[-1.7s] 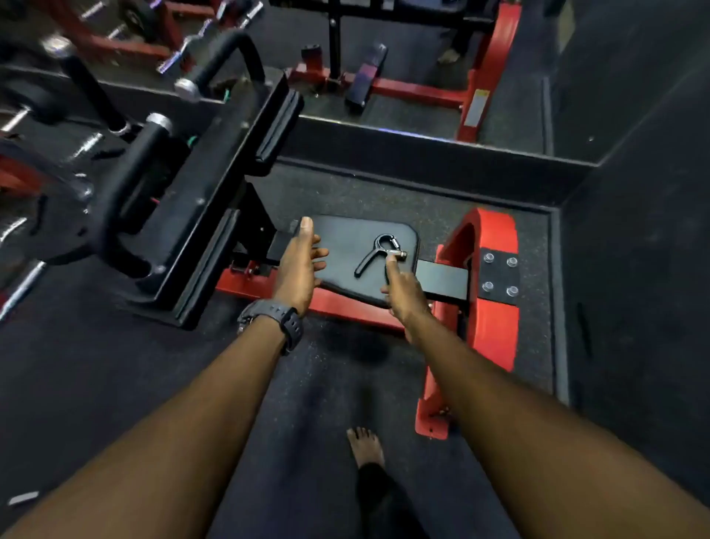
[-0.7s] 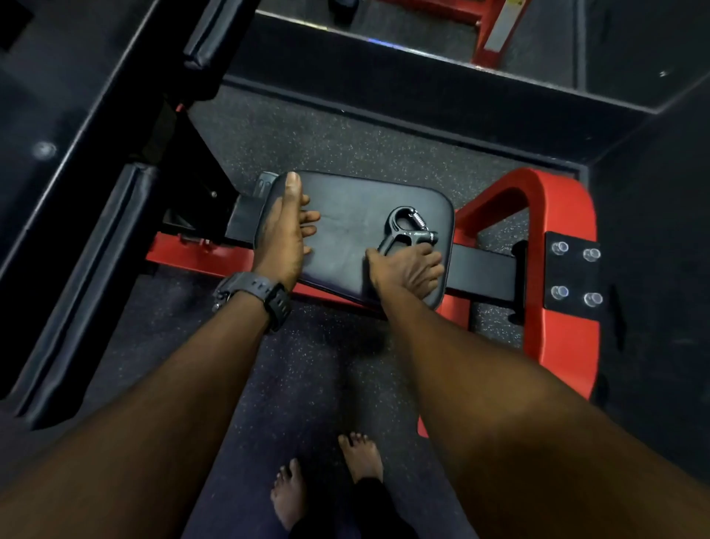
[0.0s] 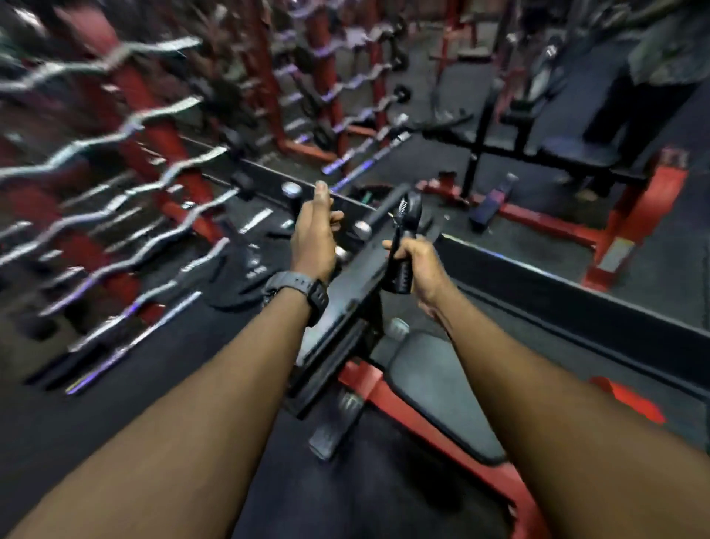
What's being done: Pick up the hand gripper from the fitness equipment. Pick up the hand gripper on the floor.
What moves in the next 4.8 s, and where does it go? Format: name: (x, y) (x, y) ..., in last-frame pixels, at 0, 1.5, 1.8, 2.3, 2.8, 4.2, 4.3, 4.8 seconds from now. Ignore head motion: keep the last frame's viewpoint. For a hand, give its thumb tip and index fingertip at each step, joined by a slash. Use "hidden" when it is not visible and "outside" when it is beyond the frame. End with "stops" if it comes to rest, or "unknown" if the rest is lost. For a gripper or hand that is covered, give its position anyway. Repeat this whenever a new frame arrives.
black hand gripper: (404, 239) outside outside outside outside (102, 479) (94, 473) outside
black and gray hand gripper: hidden (103, 506) (103, 506) (103, 506) (103, 506) (112, 503) (96, 492) outside
right hand: (385, 250)/(383, 245) outside outside outside outside (95, 482)/(100, 487) (88, 477)/(91, 483) outside

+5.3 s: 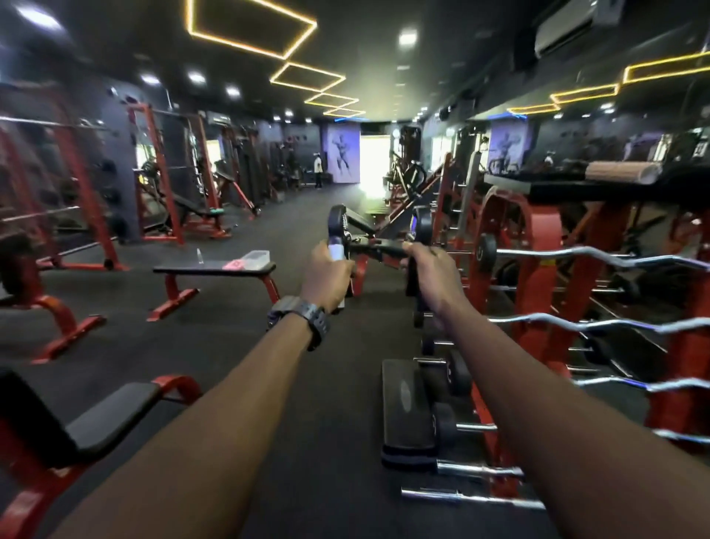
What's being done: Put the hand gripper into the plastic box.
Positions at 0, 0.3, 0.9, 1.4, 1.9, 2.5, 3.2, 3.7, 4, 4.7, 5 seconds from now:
black hand gripper: (418, 242) (398, 216) (281, 214) (270, 201) (257, 190) (264, 182) (267, 192) (270, 201) (266, 204) (255, 220) (256, 235)
black and gray hand gripper: (338, 244) (291, 222) (171, 217) (206, 203) (219, 191) (239, 182) (247, 193) (253, 201) (252, 204) (246, 220) (250, 232)
left hand: (353, 266)/(347, 254) (307, 252)/(300, 236) (197, 225)/(188, 228) (213, 198)/(218, 215) (222, 189)/(226, 199) (243, 180)/(245, 189) (248, 193)/(250, 200) (253, 201)/(254, 208) (251, 206)/(252, 212) (247, 223)/(247, 227) (250, 237)/(247, 236)
right hand: (403, 240)/(398, 259) (378, 209)/(372, 233) (263, 210)/(270, 226) (261, 197)/(265, 210) (250, 187)/(254, 197) (261, 181)/(263, 187) (264, 192)/(266, 198) (267, 203)/(268, 207) (263, 207)/(264, 211) (254, 222)/(255, 228) (256, 238)/(258, 240)

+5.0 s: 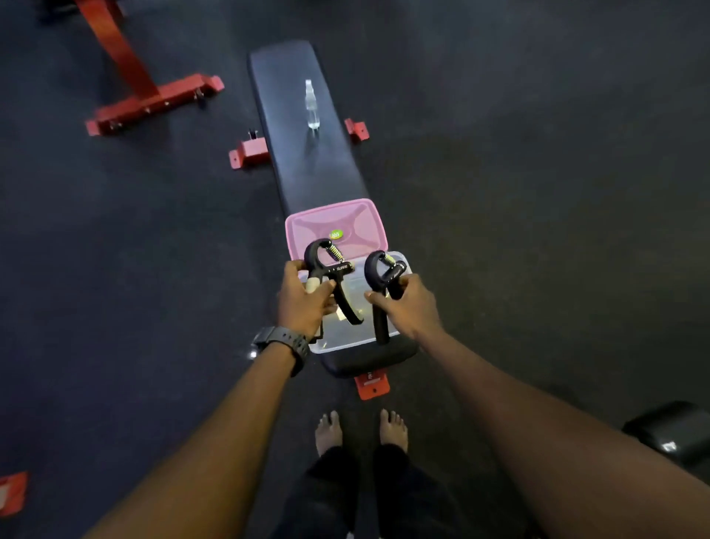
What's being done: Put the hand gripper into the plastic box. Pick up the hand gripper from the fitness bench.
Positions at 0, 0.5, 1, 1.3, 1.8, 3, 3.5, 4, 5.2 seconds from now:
black hand gripper: (385, 283) (371, 289) (371, 294) stops
black and gray hand gripper: (331, 278) (336, 296) (336, 299) (336, 299) (335, 307) stops
left hand: (329, 284)/(315, 272) (333, 304)/(327, 294) (328, 308)/(315, 299) (334, 308)/(313, 293) (331, 211)/(314, 208) unknown
right hand: (368, 292)/(392, 287) (356, 300)/(389, 286) (356, 305)/(393, 288) (353, 302)/(394, 285) (384, 199)/(381, 229) unknown

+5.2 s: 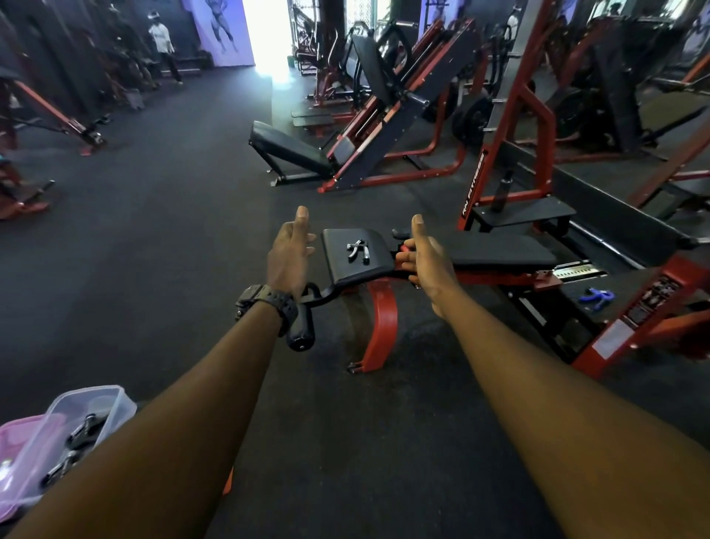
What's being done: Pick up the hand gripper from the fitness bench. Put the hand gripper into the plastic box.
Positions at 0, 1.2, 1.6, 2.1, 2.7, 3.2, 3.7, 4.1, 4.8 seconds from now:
black and gray hand gripper: (358, 251) (358, 251) (356, 247) (352, 232) (346, 60) (312, 0) (217, 14) (31, 39) outside
left hand: (305, 207)/(321, 228) (323, 179)/(330, 191) (326, 201)/(332, 212) (313, 181)/(320, 192) (305, 20)/(315, 39) outside outside outside outside
right hand: (417, 216)/(400, 243) (356, 218)/(363, 224) (347, 245)/(368, 244) (345, 228)/(354, 233) (336, 59)/(336, 62) (303, 1)/(302, 10) (198, 16)/(198, 29) outside outside

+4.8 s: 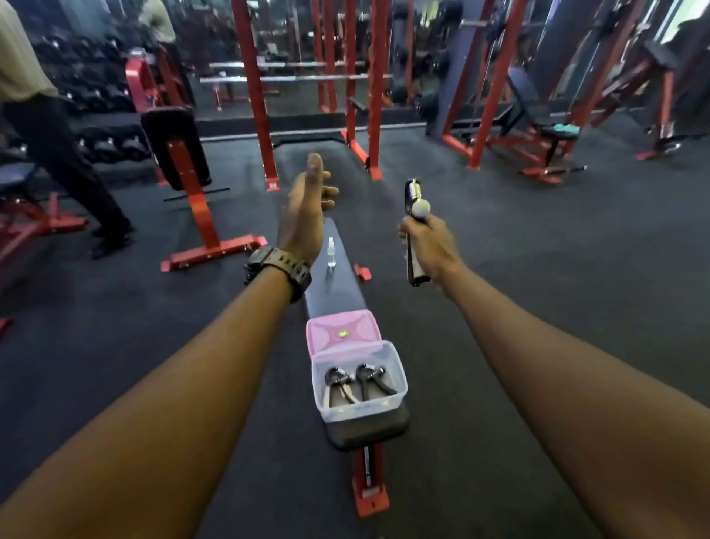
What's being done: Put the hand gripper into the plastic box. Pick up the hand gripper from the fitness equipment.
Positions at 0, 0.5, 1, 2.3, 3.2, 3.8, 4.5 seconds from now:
black and gray hand gripper: (416, 226) (378, 323) (367, 328) (335, 369) (338, 352) (338, 352) hidden
left hand: (314, 160)/(337, 179) (338, 266)/(347, 278) (327, 276)/(336, 286) (313, 310)/(323, 320) (309, 287)/(319, 297) (343, 79)/(357, 95) outside/(515, 4)
right hand: (400, 222)/(397, 231) (371, 334)/(371, 333) (359, 338)/(367, 335) (324, 381)/(330, 375) (351, 304)/(355, 313) (439, 79)/(427, 104) outside/(604, 31)

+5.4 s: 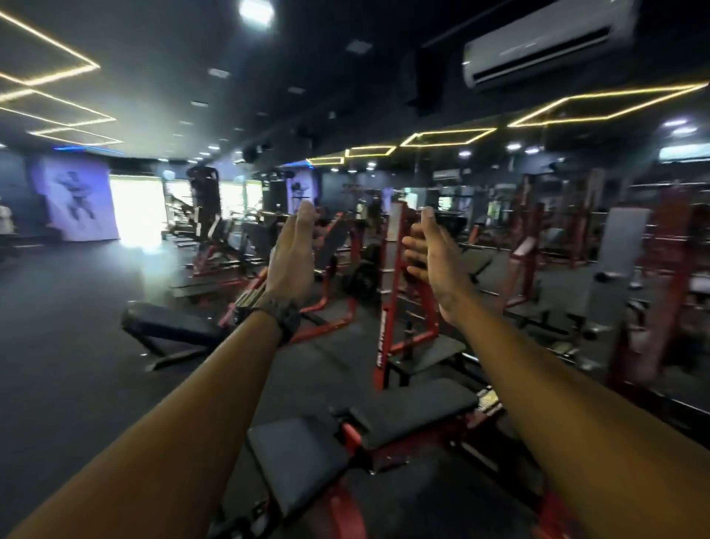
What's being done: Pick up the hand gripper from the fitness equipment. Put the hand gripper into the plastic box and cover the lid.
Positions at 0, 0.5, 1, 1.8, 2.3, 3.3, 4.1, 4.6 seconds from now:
blue hand gripper: hidden (524, 426) (524, 426) (524, 426) (524, 426) (523, 422) (527, 264) (504, 225)
left hand: (310, 197)/(330, 223) (497, 280)/(507, 296) (475, 367)/(488, 385) (484, 321)/(490, 335) (482, 322)/(488, 333) (497, 374)/(501, 384) (501, 241)/(506, 249) (480, 207)/(485, 214)
right hand: (426, 212)/(410, 226) (658, 311)/(631, 326) (587, 423)/(573, 442) (547, 361)/(542, 376) (522, 352)/(524, 370) (514, 422)/(533, 429) (521, 263)/(520, 265) (498, 225)/(500, 228)

